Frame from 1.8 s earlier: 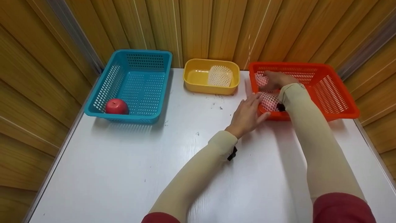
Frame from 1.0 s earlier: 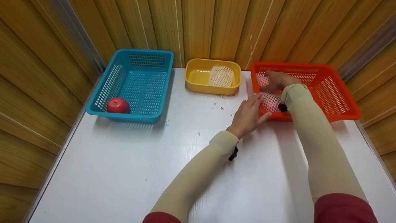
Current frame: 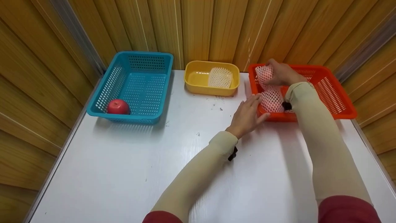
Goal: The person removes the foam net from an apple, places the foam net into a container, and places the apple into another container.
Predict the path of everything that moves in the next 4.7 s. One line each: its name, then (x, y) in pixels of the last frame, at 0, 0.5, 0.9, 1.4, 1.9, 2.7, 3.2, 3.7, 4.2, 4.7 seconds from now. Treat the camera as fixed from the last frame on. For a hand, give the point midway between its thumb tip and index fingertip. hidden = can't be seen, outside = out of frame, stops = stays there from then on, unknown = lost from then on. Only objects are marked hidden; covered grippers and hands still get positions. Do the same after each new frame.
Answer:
red apple: (266, 76) (269, 69) (271, 66) (273, 64) (270, 65) (270, 64) (267, 64) (264, 65) (257, 67) (249, 70)
white foam net: (265, 75) (268, 68) (270, 65) (272, 63) (269, 65) (269, 64) (265, 64) (261, 65) (254, 67) (247, 70)
left hand: (270, 108) (269, 108) (269, 108) (269, 108) (269, 108) (270, 108) (263, 105) (249, 101) (226, 97) (210, 95)
right hand: (267, 76) (271, 65) (275, 66) (275, 65) (273, 67) (272, 66) (269, 66) (265, 67) (259, 69) (251, 72)

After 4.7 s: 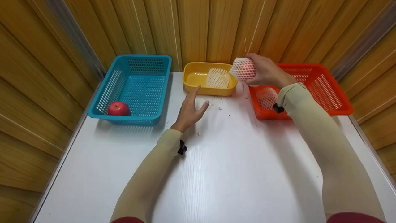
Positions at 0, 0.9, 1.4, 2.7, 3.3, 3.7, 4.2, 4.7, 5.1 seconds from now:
red apple: (246, 69) (231, 80) (224, 86) (211, 100) (207, 106) stops
white foam net: (243, 69) (229, 80) (221, 86) (209, 100) (205, 106) stops
left hand: (208, 96) (195, 98) (193, 99) (189, 99) (187, 99) (186, 99) (188, 101) (196, 107) (199, 107)
right hand: (247, 72) (232, 82) (225, 87) (212, 102) (206, 107) (205, 109) (206, 109) stops

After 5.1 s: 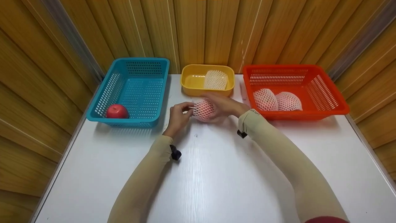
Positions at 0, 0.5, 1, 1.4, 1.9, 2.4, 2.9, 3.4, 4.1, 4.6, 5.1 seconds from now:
red apple: (204, 110) (207, 112) (204, 111) (205, 110) (206, 110) (204, 111) (200, 111) (197, 112) (192, 114) (187, 116) (185, 116)
white foam net: (204, 110) (209, 112) (209, 112) (211, 111) (212, 112) (210, 112) (208, 112) (208, 113) (205, 115) stops
left hand: (198, 109) (202, 111) (208, 111) (210, 111) (210, 112) (207, 112) (204, 114) (203, 113) (199, 115) (193, 117) (192, 118)
right hand: (207, 109) (216, 106) (222, 106) (227, 106) (229, 105) (225, 106) (217, 107) (211, 109) (209, 114) (210, 113) (211, 110)

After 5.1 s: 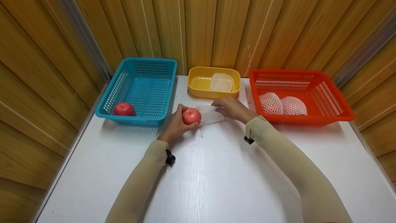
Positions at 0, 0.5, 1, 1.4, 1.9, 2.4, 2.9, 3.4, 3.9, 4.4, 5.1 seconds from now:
white foam net: (210, 115) (211, 105) (211, 84) (209, 74) (206, 70) (202, 74) (200, 78) stops
right hand: (217, 111) (218, 101) (217, 79) (217, 76) (213, 73) (208, 78) (206, 84) (206, 84) (203, 91) (203, 90) (206, 90)

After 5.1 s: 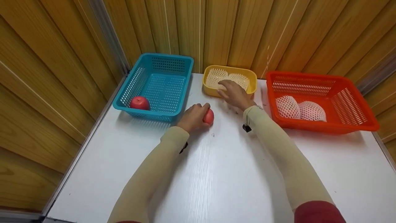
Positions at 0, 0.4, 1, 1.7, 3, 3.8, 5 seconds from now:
red apple: (207, 116) (208, 116) (209, 102) (190, 86) (163, 85) (160, 89) (169, 100)
left hand: (212, 119) (215, 118) (216, 105) (197, 89) (170, 87) (166, 90) (174, 101)
right hand: (221, 89) (222, 89) (219, 92) (214, 95) (190, 100) (182, 101) (181, 101)

